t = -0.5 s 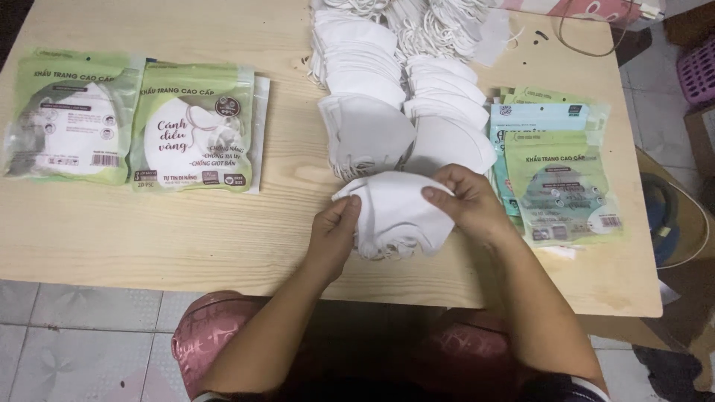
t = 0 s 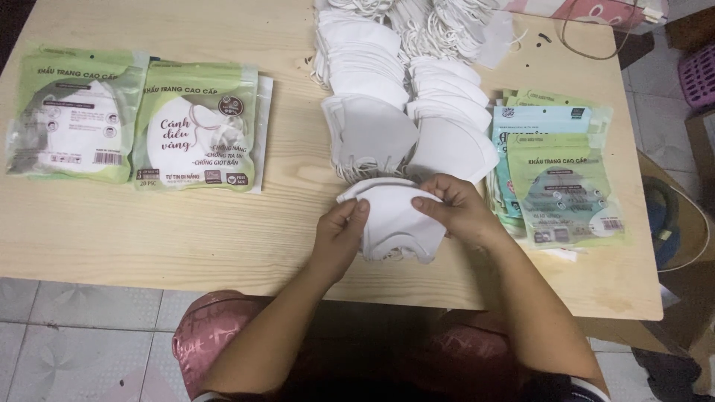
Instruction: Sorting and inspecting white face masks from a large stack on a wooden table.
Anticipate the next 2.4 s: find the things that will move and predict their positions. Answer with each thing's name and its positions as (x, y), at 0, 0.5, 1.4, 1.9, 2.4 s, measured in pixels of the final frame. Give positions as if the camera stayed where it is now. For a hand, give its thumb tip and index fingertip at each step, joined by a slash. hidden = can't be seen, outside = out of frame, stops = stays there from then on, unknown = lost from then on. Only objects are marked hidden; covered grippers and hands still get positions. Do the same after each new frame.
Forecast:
white folded face mask: (452, 151) (452, 151) (448, 153) (471, 143) (406, 210)
right hand: (416, 200)/(420, 199) (459, 165)/(480, 136) (461, 171)/(476, 147) (500, 158)/(504, 151) (432, 198)/(430, 197)

